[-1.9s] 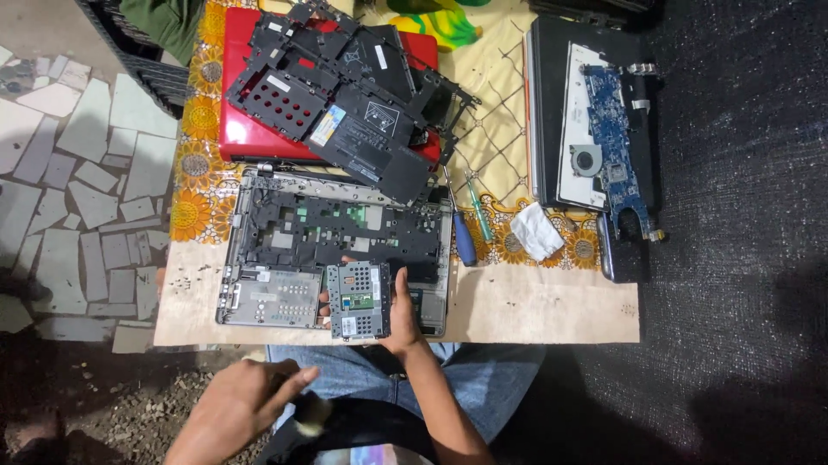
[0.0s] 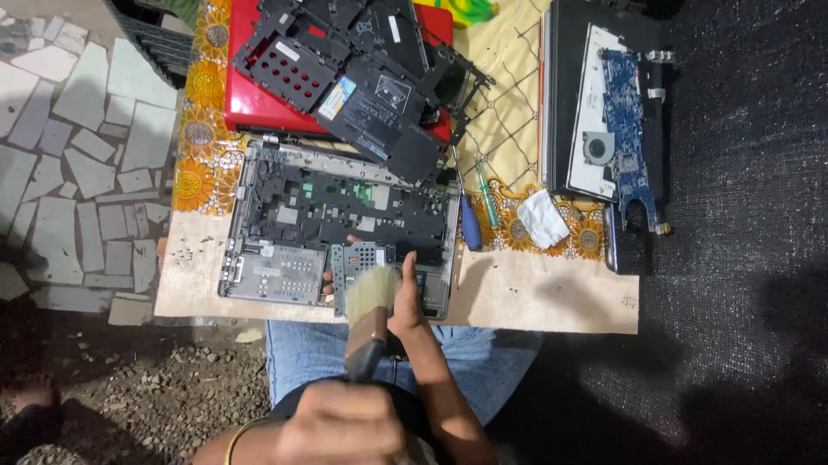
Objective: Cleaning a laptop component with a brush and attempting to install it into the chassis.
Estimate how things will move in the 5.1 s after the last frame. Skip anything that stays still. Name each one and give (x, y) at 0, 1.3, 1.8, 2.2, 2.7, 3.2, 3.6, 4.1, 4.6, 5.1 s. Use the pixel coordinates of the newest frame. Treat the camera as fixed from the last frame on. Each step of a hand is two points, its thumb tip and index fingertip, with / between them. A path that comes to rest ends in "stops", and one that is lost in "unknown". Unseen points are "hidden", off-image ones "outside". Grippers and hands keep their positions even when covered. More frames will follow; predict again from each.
perforated metal touchpad module: (360, 271) (364, 288) (376, 284) (387, 304) (482, 303) (383, 327) (346, 307) (325, 296) (322, 278) (346, 278)
paintbrush with dark handle: hidden (336, 292) (323, 315) (278, 295) (251, 237) stops
white ribbon cable with blue tip: hidden hidden hidden hidden (371, 274) (371, 274) (381, 272) (388, 278) (392, 281) (385, 278)
right hand: (415, 251)/(348, 238) (429, 260)/(353, 240) (437, 267)/(365, 244) (443, 283)/(382, 264) (493, 308)/(492, 287) (385, 315)/(382, 275) (393, 279)/(381, 259) (393, 284)/(388, 271) stops

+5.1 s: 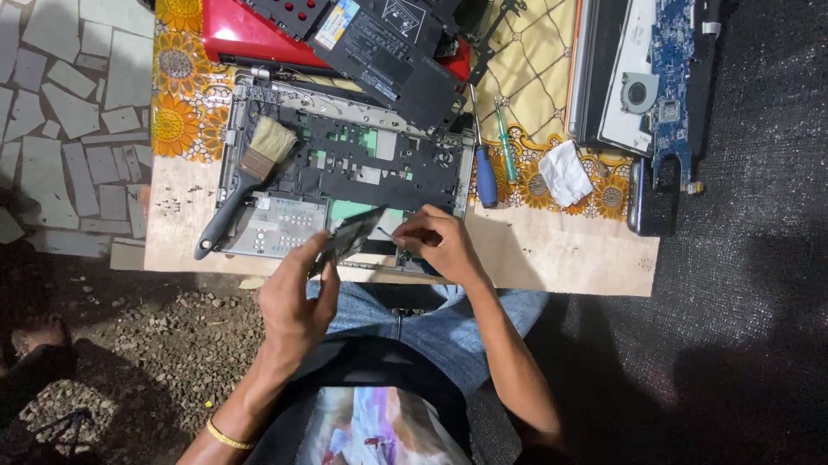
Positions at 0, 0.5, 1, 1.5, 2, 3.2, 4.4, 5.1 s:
perforated metal touchpad module: (349, 238) (372, 241) (365, 243) (353, 233) (357, 236) (354, 231) (347, 223) (315, 214)
left hand: (325, 263)/(326, 238) (342, 271)/(366, 261) (343, 266)/(366, 262) (325, 236)/(320, 211) (329, 241)/(321, 214) (319, 242)/(310, 212) (320, 248)/(304, 224) (280, 236)/(261, 212)
right hand: (395, 239)/(393, 232) (399, 247)/(397, 238) (402, 246)/(400, 238) (397, 242)/(394, 236) (389, 232)/(388, 226) (392, 242)/(380, 235) (347, 274)/(350, 225) (395, 238)/(403, 222)

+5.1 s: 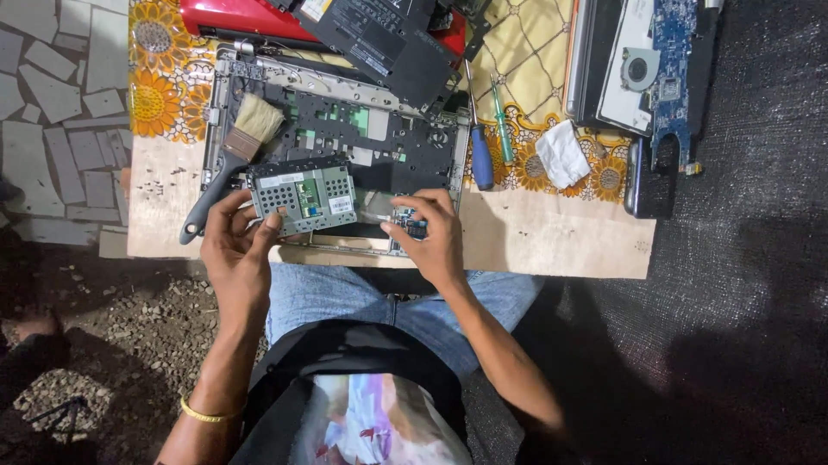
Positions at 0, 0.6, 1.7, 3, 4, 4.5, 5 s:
perforated metal touchpad module: (304, 196) (339, 212) (352, 215) (355, 215) (352, 215) (349, 216) (362, 219)
white ribbon cable with blue tip: (391, 218) (385, 211) (373, 214) (373, 210) (370, 216) (387, 205) (385, 215)
left hand: (268, 220)/(247, 194) (312, 224)/(295, 195) (325, 222)/(314, 192) (327, 220)/(317, 188) (326, 223)/(314, 192) (316, 230)/(302, 203) (334, 231)/(322, 204)
right hand: (387, 222)/(396, 205) (392, 219)/(382, 202) (377, 213)/(378, 211) (377, 210)/(376, 210) (367, 218)/(371, 213) (384, 206)/(383, 204) (383, 212)/(382, 209)

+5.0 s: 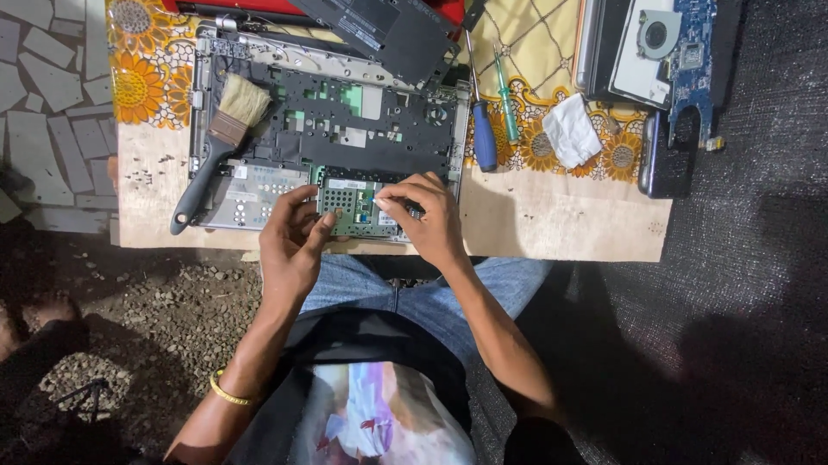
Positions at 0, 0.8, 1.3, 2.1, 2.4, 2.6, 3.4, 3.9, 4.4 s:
perforated metal touchpad module: (357, 205) (359, 210) (361, 211) (353, 225) (363, 229) (366, 235) (363, 228) (341, 212) (334, 193)
left hand: (328, 218)/(314, 190) (330, 225)/(314, 196) (334, 231)/(317, 201) (321, 236)/(309, 207) (331, 241)/(320, 215) (334, 246)/(325, 218) (331, 243)/(320, 215) (309, 228)/(290, 197) (303, 210)/(286, 171)
right hand: (378, 198)/(377, 195) (372, 201)/(373, 202) (375, 204)/(375, 207) (382, 192)/(382, 184) (383, 196)/(382, 187) (380, 200)/(378, 193) (380, 204)/(373, 197) (387, 199)/(382, 186) (393, 198)/(395, 189)

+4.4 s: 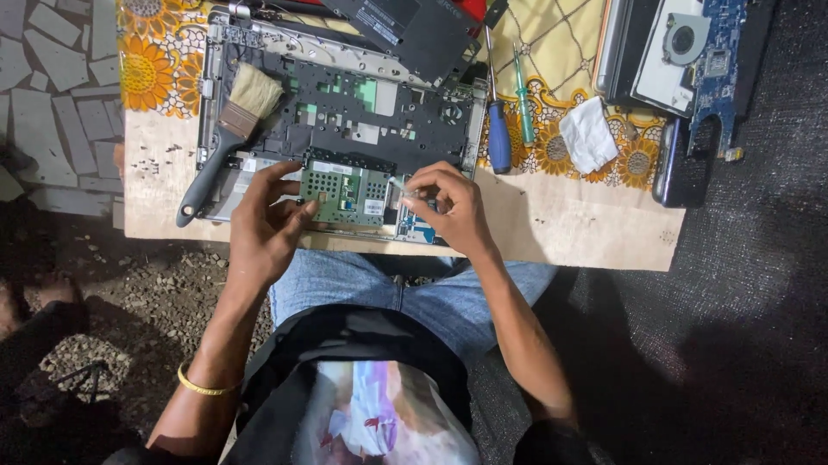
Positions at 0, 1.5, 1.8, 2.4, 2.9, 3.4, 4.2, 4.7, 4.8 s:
perforated metal touchpad module: (345, 191) (358, 205) stops
left hand: (314, 208)/(297, 167) (327, 216)/(312, 181) (339, 215)/(326, 185) (391, 256)/(364, 193) (361, 257)/(348, 209) (323, 270)/(302, 222) (341, 268)/(328, 229) stops

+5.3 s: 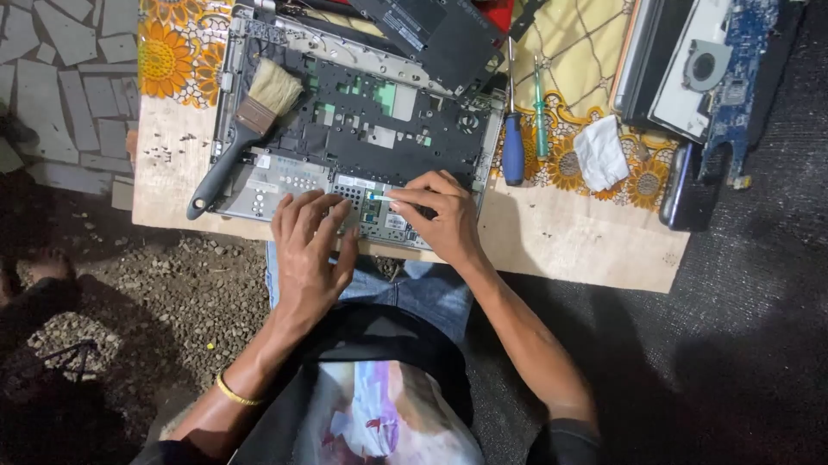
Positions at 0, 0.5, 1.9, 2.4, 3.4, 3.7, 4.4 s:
left hand: (354, 228)/(350, 204) (357, 222)/(356, 204) (355, 220)/(357, 206) (354, 220)/(357, 206) (366, 222)/(368, 200) (368, 222)/(371, 200) (362, 220)/(364, 198)
right hand: (395, 200)/(388, 192) (396, 198)/(387, 192) (392, 197)/(388, 196) (390, 199)/(386, 198) (381, 197)/(377, 193) stops

